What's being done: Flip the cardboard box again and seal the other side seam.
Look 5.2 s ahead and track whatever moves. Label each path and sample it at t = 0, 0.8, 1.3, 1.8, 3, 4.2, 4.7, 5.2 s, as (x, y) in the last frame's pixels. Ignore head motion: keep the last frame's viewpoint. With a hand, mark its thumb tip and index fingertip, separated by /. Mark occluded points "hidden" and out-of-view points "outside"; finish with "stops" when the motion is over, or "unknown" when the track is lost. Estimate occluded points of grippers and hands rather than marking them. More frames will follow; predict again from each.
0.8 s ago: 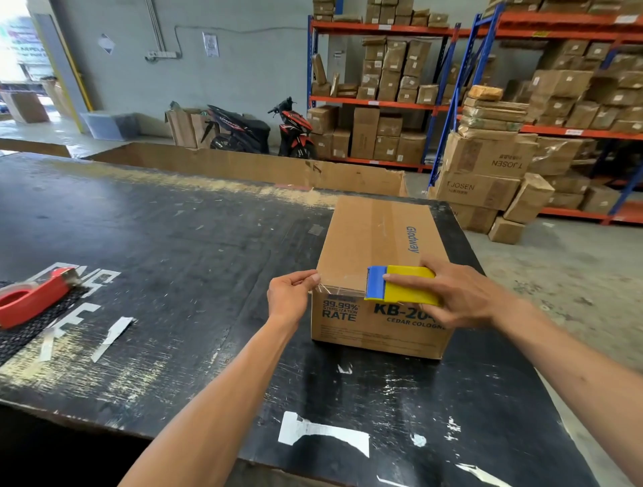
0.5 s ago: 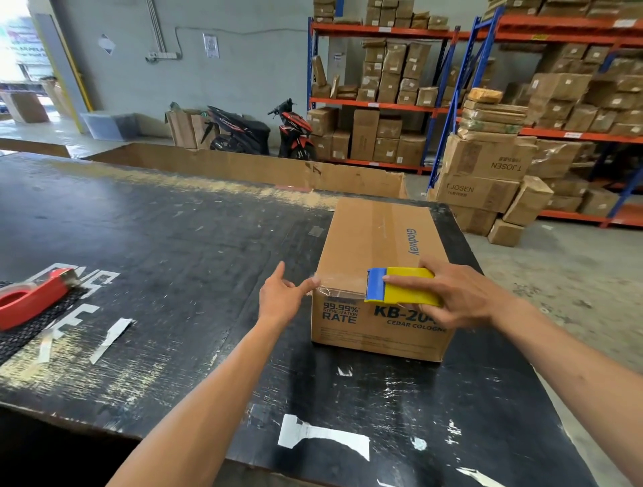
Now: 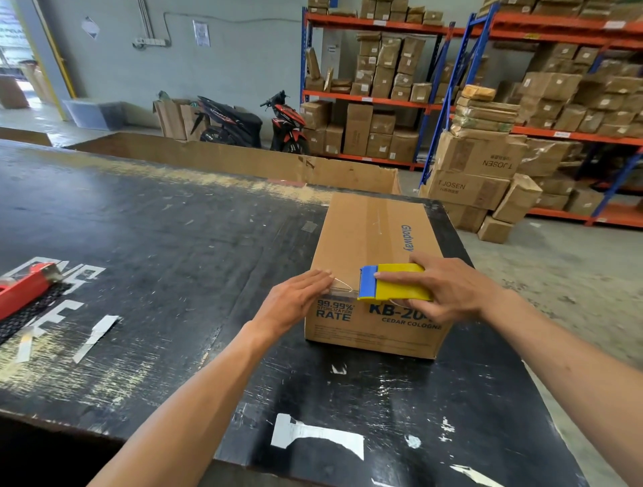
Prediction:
yellow and blue tape dispenser: (395, 283) (394, 283) (443, 293) (445, 294) (489, 309) (500, 310) (489, 317) (481, 315)
left hand: (323, 289)/(331, 274) (351, 289)/(358, 264) (352, 289)/(360, 263) (400, 295)/(402, 261) (392, 298)/(395, 272) (409, 309)/(410, 274) (418, 310)/(417, 275) (437, 315)/(433, 280)
right hand: (404, 298)/(376, 268) (389, 301)/(373, 270) (441, 308)/(423, 281) (443, 310)/(422, 279) (492, 331)/(468, 295) (501, 328)/(483, 295) (487, 338)/(473, 307) (480, 335)/(470, 309)

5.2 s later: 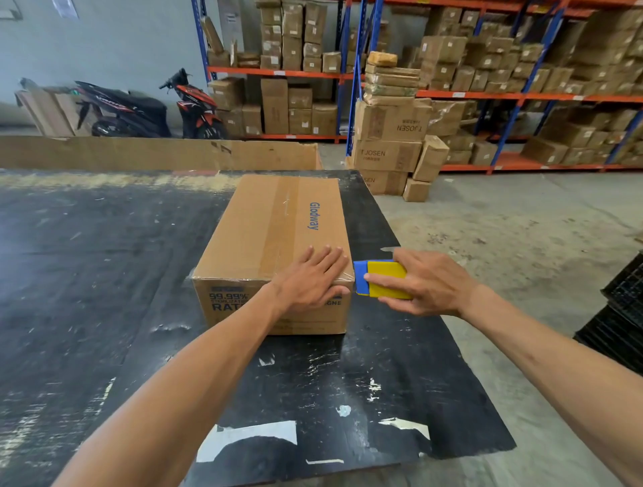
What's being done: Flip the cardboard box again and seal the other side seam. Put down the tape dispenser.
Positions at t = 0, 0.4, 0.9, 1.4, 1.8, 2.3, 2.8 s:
brown Glodway cardboard box: (277, 251) (277, 251) (277, 251) (278, 254) (296, 262) stops
yellow and blue tape dispenser: (385, 279) (384, 281) (398, 281) (399, 285) (378, 313) (307, 361) (303, 371)
left hand: (347, 287)/(343, 253) (359, 280)/(341, 263) (356, 266)/(343, 236) (344, 275)/(338, 247) (263, 290)/(257, 242) (278, 285)/(281, 248) (277, 284)/(280, 248)
right hand: (386, 297)/(375, 275) (385, 299)/(378, 279) (396, 300)/(391, 282) (391, 301)/(383, 280) (362, 305)/(354, 286) (295, 333)/(304, 334) (297, 342)/(300, 352)

